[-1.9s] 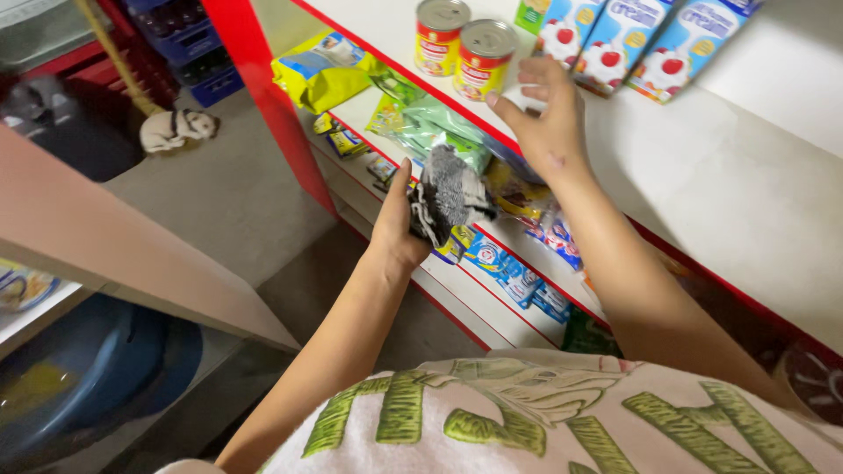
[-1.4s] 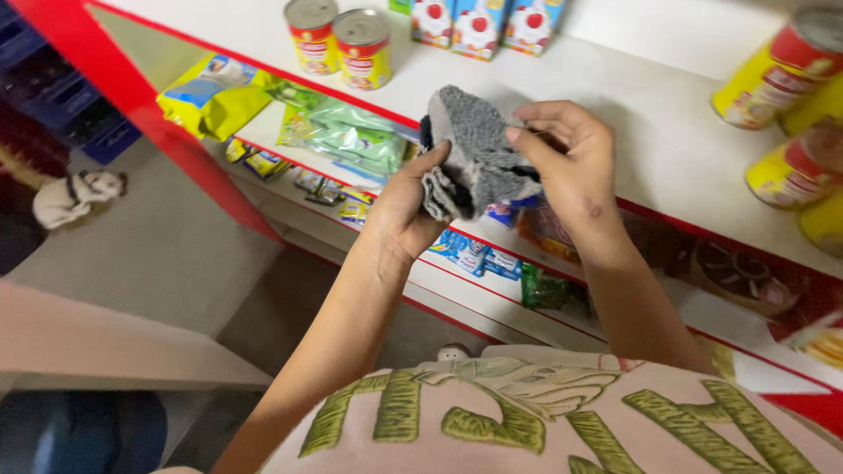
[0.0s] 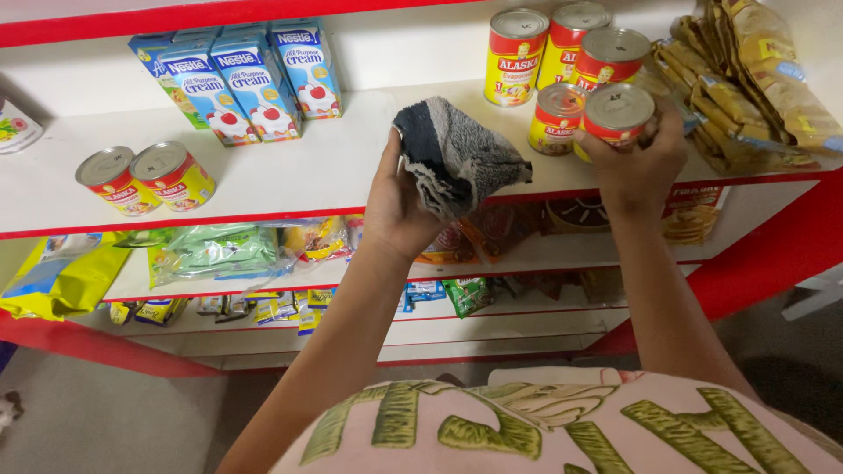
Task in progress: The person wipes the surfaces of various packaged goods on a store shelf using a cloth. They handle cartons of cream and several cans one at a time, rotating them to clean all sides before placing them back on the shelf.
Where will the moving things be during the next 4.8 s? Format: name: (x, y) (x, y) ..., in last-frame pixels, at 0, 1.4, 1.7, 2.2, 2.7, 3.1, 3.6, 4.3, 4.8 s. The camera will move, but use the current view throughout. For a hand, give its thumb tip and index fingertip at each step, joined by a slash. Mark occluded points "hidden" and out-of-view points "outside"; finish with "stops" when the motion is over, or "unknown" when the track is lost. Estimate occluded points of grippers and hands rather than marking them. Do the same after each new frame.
gray and navy striped cloth: (454, 158) (162, 314) (121, 439) (71, 466) outside outside outside outside outside
small red and yellow Alaska can: (614, 121) (197, 345) (162, 367) (108, 457) outside outside outside outside outside
left hand: (392, 130)/(446, 122) (162, 335)/(134, 311) (138, 441)/(95, 421) (76, 462)/(47, 468) outside outside outside outside outside
right hand: (578, 134)/(632, 100) (227, 357)/(192, 302) (201, 369)/(163, 318) (153, 460)/(80, 420) outside/(52, 462) outside outside/(77, 472) outside/(89, 462) outside/(100, 461)

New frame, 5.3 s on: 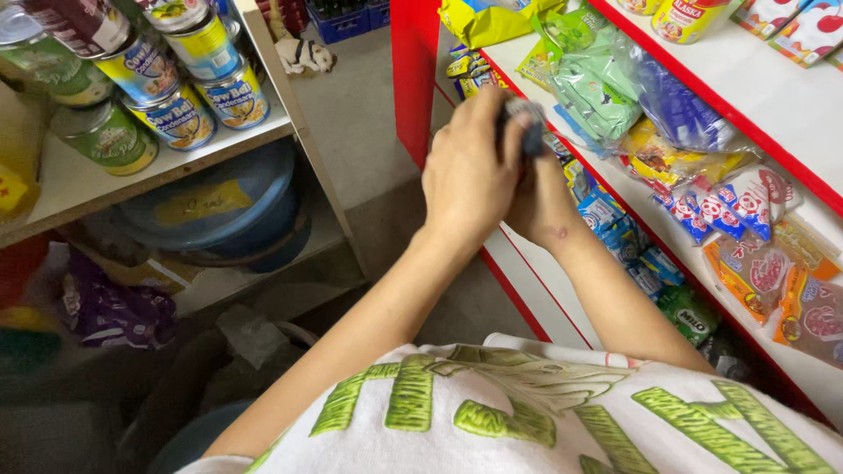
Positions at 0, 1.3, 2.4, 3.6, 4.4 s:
gray and navy striped cloth: (523, 129) (458, 200) (459, 141) (402, 174) (473, 133)
small red and yellow Alaska can: hidden (486, 169) hidden (492, 126) hidden
left hand: (519, 118)/(502, 99) (453, 124)/(479, 130) (527, 161)/(531, 108) (393, 145)/(415, 147) (528, 164)/(516, 117)
right hand: (486, 167)/(490, 127) (529, 119)/(483, 119) (534, 142)/(520, 102) (540, 95)/(485, 104) (508, 131)/(468, 118)

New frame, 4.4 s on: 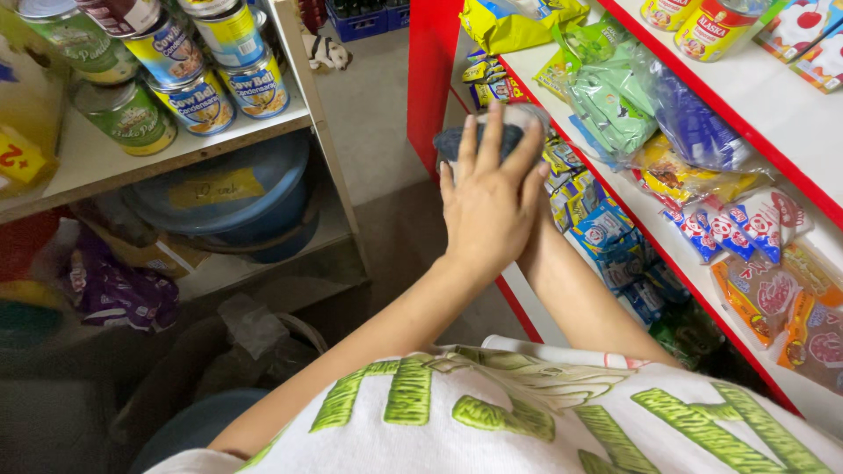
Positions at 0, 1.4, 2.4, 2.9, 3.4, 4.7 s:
gray and navy striped cloth: (490, 136) (501, 128) (503, 168) (489, 186) (522, 211) (519, 161)
small red and yellow Alaska can: hidden (508, 171) (523, 171) (517, 173) (523, 182) (543, 162)
left hand: (544, 169)/(534, 122) (497, 156)/(498, 131) (507, 177)/(507, 146) (492, 196)/(491, 180) (521, 219)/(520, 203) (507, 169)/(514, 147)
right hand: (523, 136)/(484, 121) (534, 139)/(485, 139) (545, 147)/(511, 149) (555, 141)/(516, 147) (557, 145)/(521, 156) (501, 198)/(533, 136)

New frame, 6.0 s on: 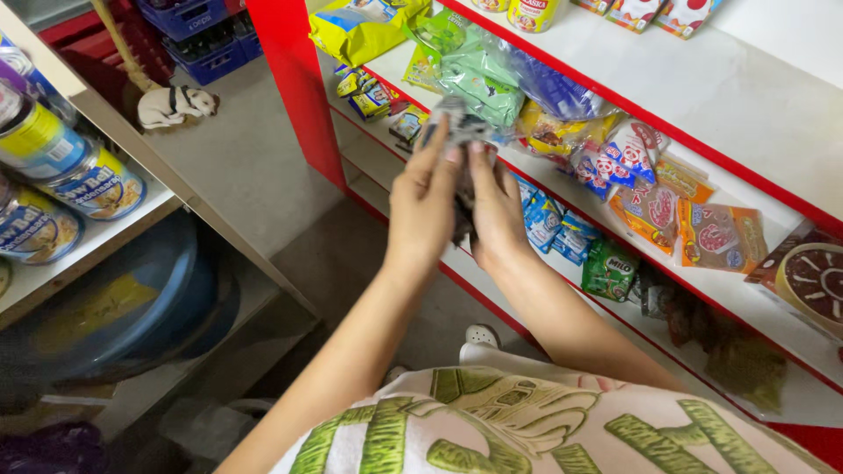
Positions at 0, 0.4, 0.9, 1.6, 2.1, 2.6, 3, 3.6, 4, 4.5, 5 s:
gray and navy striped cloth: (458, 132) (474, 138) (420, 135) (416, 131) (374, 137) (446, 128) (423, 127) (442, 217) (457, 202) (444, 182) (461, 149)
small red and yellow Alaska can: hidden hidden (432, 189) (438, 194) (412, 183) (427, 180) (443, 176) (461, 164) (503, 130) (597, 20) (595, 13)
left hand: (460, 154)/(457, 121) (479, 156)/(449, 112) (403, 150)/(442, 157) (404, 144)/(437, 144) (378, 157)/(401, 161) (447, 148)/(430, 118) (414, 144)/(449, 142) (427, 168)/(458, 165) (435, 168)/(445, 193) (422, 154)/(436, 177) (442, 118)/(451, 142)
right hand: (481, 152)/(462, 143) (485, 162)/(453, 150) (413, 180)/(435, 152) (445, 162)/(430, 165) (432, 158)/(429, 157) (468, 151)/(438, 151) (411, 175)/(439, 144) (428, 180)/(476, 131) (477, 143)/(521, 102) (575, 21)/outside (575, 43)/outside

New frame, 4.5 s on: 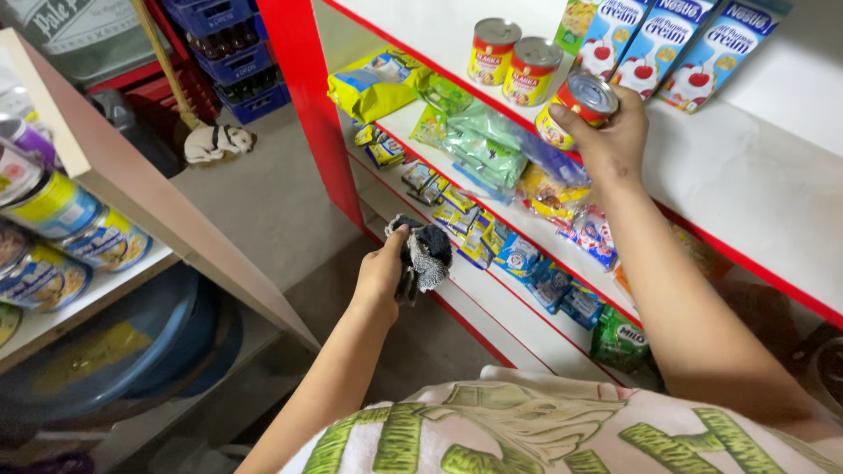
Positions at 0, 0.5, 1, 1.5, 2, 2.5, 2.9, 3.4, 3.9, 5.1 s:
gray and navy striped cloth: (423, 255) (443, 222) (453, 214) (490, 180) (546, 199) (597, 219) (585, 231) (638, 226) (713, 193) (626, 137)
small red and yellow Alaska can: hidden hidden hidden hidden outside outside outside outside outside (663, 151)
left hand: (401, 228)/(416, 249) (424, 192)/(433, 214) (433, 183)/(446, 198) (466, 149)/(496, 160) (500, 165)/(510, 173) (585, 184)/(597, 193) (560, 203)/(545, 202) (633, 206)/(646, 211) (693, 181)/(716, 178) (610, 171)/(615, 144)
right hand: (553, 112)/(590, 91) (558, 126)/(592, 80) (557, 131)/(587, 82) (558, 150)/(567, 129) (604, 217)/(593, 183) (657, 218)/(579, 214) (627, 219)/(595, 209) (713, 221)/(712, 196) outside (617, 182)/(666, 121)

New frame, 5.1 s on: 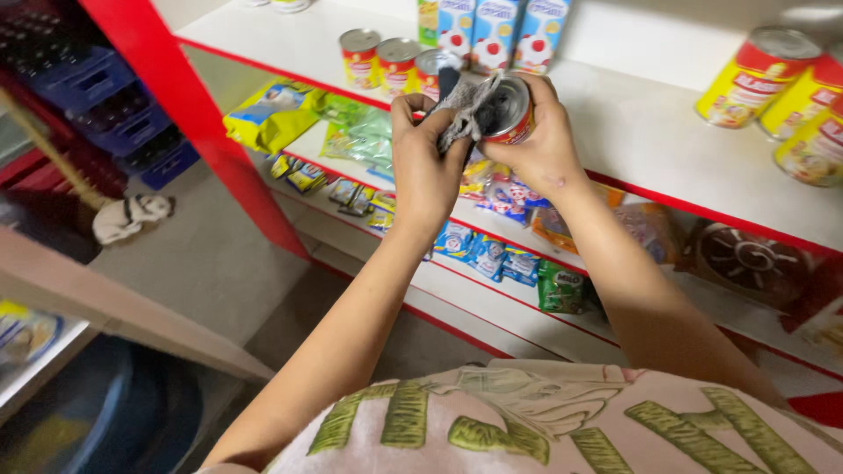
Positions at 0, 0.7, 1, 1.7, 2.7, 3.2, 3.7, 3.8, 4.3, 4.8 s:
gray and navy striped cloth: (464, 105) (288, 226) (236, 231) (207, 258) (136, 321) (271, 291) (200, 261) (211, 255) (232, 247) (246, 278)
small red and yellow Alaska can: (506, 109) (323, 210) (283, 234) (261, 268) (235, 270) (281, 241) (271, 281) (279, 273) (283, 278) (287, 284)
left hand: (462, 137)/(457, 113) (289, 252)/(276, 223) (236, 254)/(216, 227) (212, 291)/(190, 263) (139, 321)/(116, 291) (265, 299)/(253, 274) (219, 267)/(237, 256) (239, 273)/(237, 251) (247, 266)/(220, 235) (228, 267)/(276, 253)
right hand: (478, 145)/(499, 83) (315, 247)/(293, 190) (266, 277)/(249, 225) (253, 313)/(229, 259) (232, 318)/(207, 252) (283, 265)/(270, 244) (274, 239)/(251, 254) (270, 232)/(249, 248) (267, 244)/(245, 247) (248, 275)/(279, 257)

